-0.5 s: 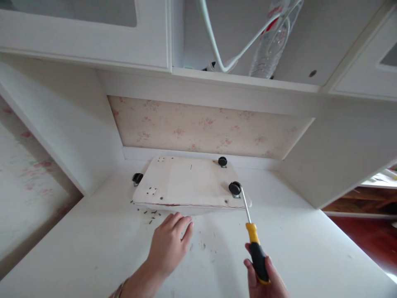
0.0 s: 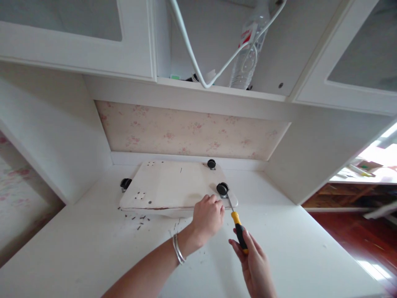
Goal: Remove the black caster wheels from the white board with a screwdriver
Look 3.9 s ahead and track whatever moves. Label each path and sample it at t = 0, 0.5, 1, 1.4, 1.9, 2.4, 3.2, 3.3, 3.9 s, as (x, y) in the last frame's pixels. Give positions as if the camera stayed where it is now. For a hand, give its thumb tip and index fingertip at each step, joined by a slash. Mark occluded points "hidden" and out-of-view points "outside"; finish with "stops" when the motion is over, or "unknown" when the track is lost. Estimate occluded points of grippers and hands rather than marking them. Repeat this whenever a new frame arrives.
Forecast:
yellow and black screwdriver: (236, 219) (224, 219) (215, 222) (215, 226) (218, 230) (226, 234) (218, 218) (217, 215) (213, 215)
black caster wheel: (222, 190) (209, 189) (201, 189) (200, 189) (202, 190) (202, 187) (202, 186) (202, 186) (198, 185)
left hand: (223, 206)/(222, 210) (214, 198)/(213, 203) (200, 199)/(200, 202) (198, 197)/(197, 201) (198, 195)/(197, 198) (199, 192)/(198, 196) (201, 193)/(199, 197) (201, 193)/(200, 197) (196, 191)/(195, 195)
right hand: (243, 231)/(239, 228) (232, 231)/(227, 228) (223, 234)/(219, 231) (225, 238)/(220, 234) (229, 243)/(224, 239) (237, 250)/(233, 247) (226, 228)/(223, 225) (225, 225)/(222, 222) (223, 224)/(218, 219)

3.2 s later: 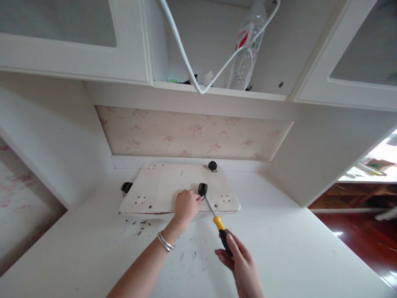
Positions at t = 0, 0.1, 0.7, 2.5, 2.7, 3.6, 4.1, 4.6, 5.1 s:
yellow and black screwdriver: (219, 223) (218, 220) (214, 220) hidden (221, 224) (234, 193) (232, 196) (254, 214) (258, 224)
white board: (180, 187) (180, 187) (180, 187) (180, 187) (180, 187) (181, 188) (183, 192) (201, 204) (198, 215)
black caster wheel: (203, 190) (202, 189) (198, 188) (112, 198) stops
left hand: (201, 197)/(200, 201) (202, 197)/(201, 200) (196, 195)/(195, 199) (108, 204)/(108, 206) (103, 208)/(106, 208) (122, 202)/(124, 199) (122, 204)/(125, 202) (131, 211)/(135, 206) (119, 234)/(124, 226)
right hand: (227, 234)/(224, 231) (226, 231)/(224, 227) (224, 230)/(220, 224) unknown

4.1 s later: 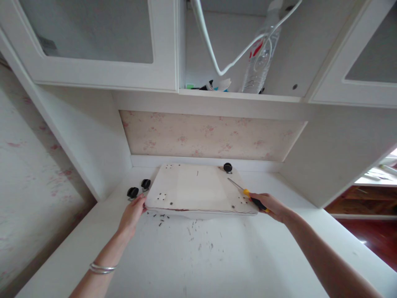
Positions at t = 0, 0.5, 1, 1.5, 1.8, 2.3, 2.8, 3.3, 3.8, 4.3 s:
yellow and black screwdriver: (246, 193) (269, 210) (274, 219) (274, 224) (278, 230) (284, 221) (273, 191) (261, 182) (260, 180) (258, 175)
white board: (198, 188) (216, 200) (214, 210) (207, 210) stops
left hand: (146, 197)/(148, 195) (156, 203)/(157, 199) (147, 221)/(150, 216) (130, 231)/(133, 228) (133, 235)/(133, 233) (135, 234)/(136, 233) (135, 234)/(134, 232) (137, 232)/(135, 234) (136, 234)/(137, 238) (137, 234)/(140, 240)
right hand: (248, 194)/(249, 200) (271, 212)/(270, 219) (278, 223)/(278, 233) (280, 227)/(273, 232) (284, 232)/(274, 234) (286, 226)/(284, 228) (279, 187)/(283, 187) (263, 176)/(268, 176) (263, 174)/(267, 175) (261, 170)/(265, 170)

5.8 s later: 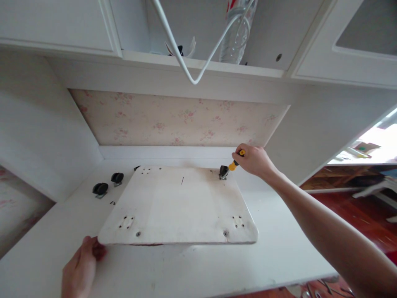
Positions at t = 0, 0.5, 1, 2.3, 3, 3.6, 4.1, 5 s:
yellow and black screwdriver: (233, 166) (231, 165) (231, 165) (224, 166) (224, 165) (225, 164) (226, 160) (226, 160)
right hand: (237, 154)/(237, 156) (234, 154)/(235, 155) (236, 153)/(236, 154) (220, 143)/(226, 154) (220, 141)/(224, 152) (225, 141)/(228, 151) (225, 146)/(230, 149) (224, 153)/(225, 153)

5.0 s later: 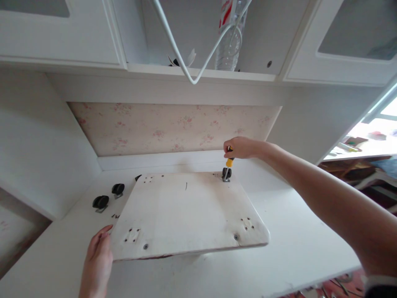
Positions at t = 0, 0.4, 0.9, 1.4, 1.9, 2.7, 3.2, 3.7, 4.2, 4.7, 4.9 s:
right hand: (228, 155)/(228, 155) (227, 150)/(228, 149) (226, 146)/(227, 149) (225, 146)/(237, 150) (226, 152)/(237, 153) (235, 157)/(230, 155) (230, 157)/(229, 155) (230, 155)/(225, 154) (230, 156)/(225, 154) (229, 155)/(228, 152) (232, 153)/(228, 154)

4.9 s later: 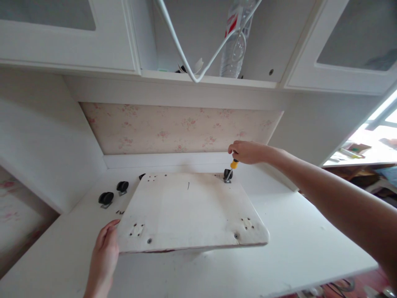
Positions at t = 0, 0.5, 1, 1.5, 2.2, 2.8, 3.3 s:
yellow and black screwdriver: (234, 165) (234, 165) (235, 167) (236, 169) (239, 172) (242, 175) (239, 183)
right hand: (233, 155)/(230, 155) (234, 157)/(228, 154) (234, 159)/(228, 153) (232, 162)/(225, 154) (242, 173)/(245, 167) (250, 171)/(249, 173) (243, 185)/(249, 189)

